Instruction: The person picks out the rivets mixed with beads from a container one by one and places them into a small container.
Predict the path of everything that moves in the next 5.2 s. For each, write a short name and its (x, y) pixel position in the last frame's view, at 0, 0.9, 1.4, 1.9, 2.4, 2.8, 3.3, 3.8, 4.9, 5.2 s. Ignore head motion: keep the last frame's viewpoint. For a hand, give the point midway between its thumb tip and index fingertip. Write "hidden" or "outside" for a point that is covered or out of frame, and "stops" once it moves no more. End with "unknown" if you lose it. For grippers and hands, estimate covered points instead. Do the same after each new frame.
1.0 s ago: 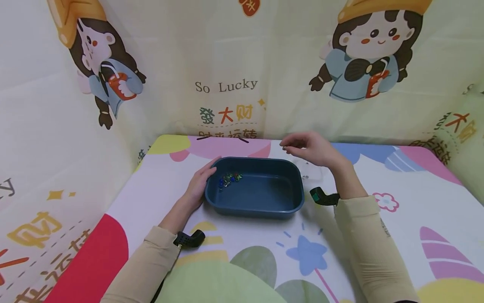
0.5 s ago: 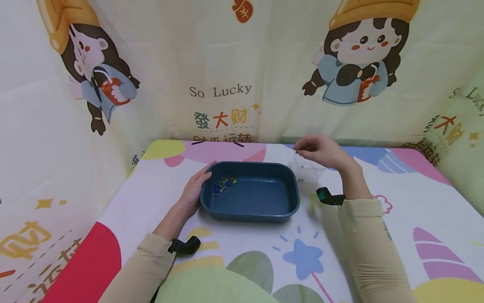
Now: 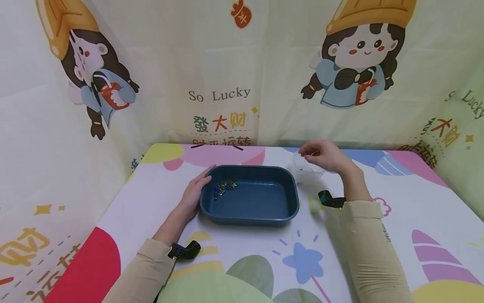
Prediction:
right hand: (303, 155) (297, 151) (270, 152) (242, 159) (231, 184) (226, 191) (225, 196) (226, 198) (231, 200) (231, 201)

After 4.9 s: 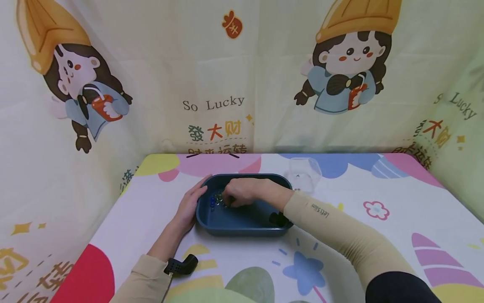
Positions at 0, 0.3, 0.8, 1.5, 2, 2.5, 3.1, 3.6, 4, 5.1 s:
small metal rivet: hidden hidden hidden hidden hidden hidden hidden (227, 208) (236, 188) (299, 164)
right hand: (227, 209) (227, 210) (224, 209) (227, 212) (224, 210) (225, 212) (228, 215) (230, 213) (238, 190) (300, 164)

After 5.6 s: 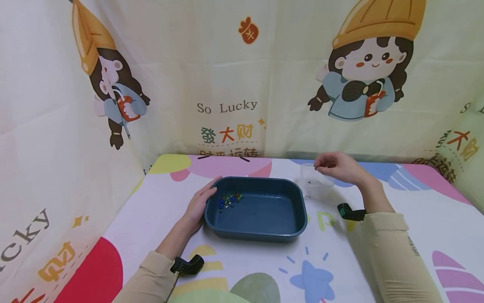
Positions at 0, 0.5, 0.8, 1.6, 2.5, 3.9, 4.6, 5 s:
right hand: (317, 169) (310, 165) (294, 160) (251, 169) (232, 192) (232, 208) (233, 212) (237, 215)

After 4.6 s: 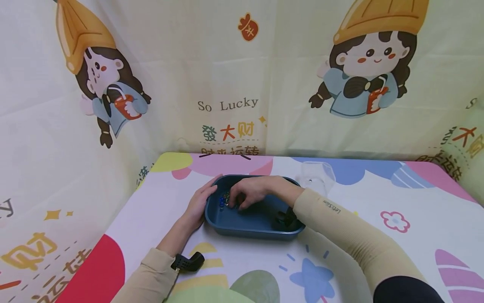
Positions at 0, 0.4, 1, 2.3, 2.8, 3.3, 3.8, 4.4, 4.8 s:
small metal rivet: hidden hidden (239, 211) (247, 189) (270, 172) (299, 166) (306, 168) (311, 171) hidden
right hand: (233, 210) (237, 212) (239, 215) (248, 190) (271, 174) (300, 169) (308, 169) (313, 171) (314, 167)

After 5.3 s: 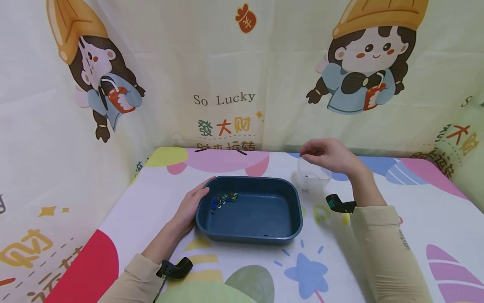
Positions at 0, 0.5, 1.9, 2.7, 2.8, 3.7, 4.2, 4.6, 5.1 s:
right hand: (302, 157) (273, 158) (230, 189) (225, 203) (225, 204) (224, 207) (227, 213) (230, 215) (234, 216)

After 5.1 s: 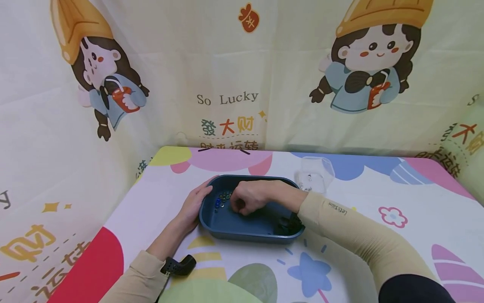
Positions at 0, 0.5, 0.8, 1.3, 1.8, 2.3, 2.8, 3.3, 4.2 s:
small metal rivet: (237, 211) (236, 200) (236, 195) (237, 186) (242, 179) (252, 169) (274, 157) (285, 154) (308, 161)
right hand: (237, 215) (236, 204) (236, 197) (238, 188) (241, 180) (252, 171) (273, 159) (285, 154) (310, 162)

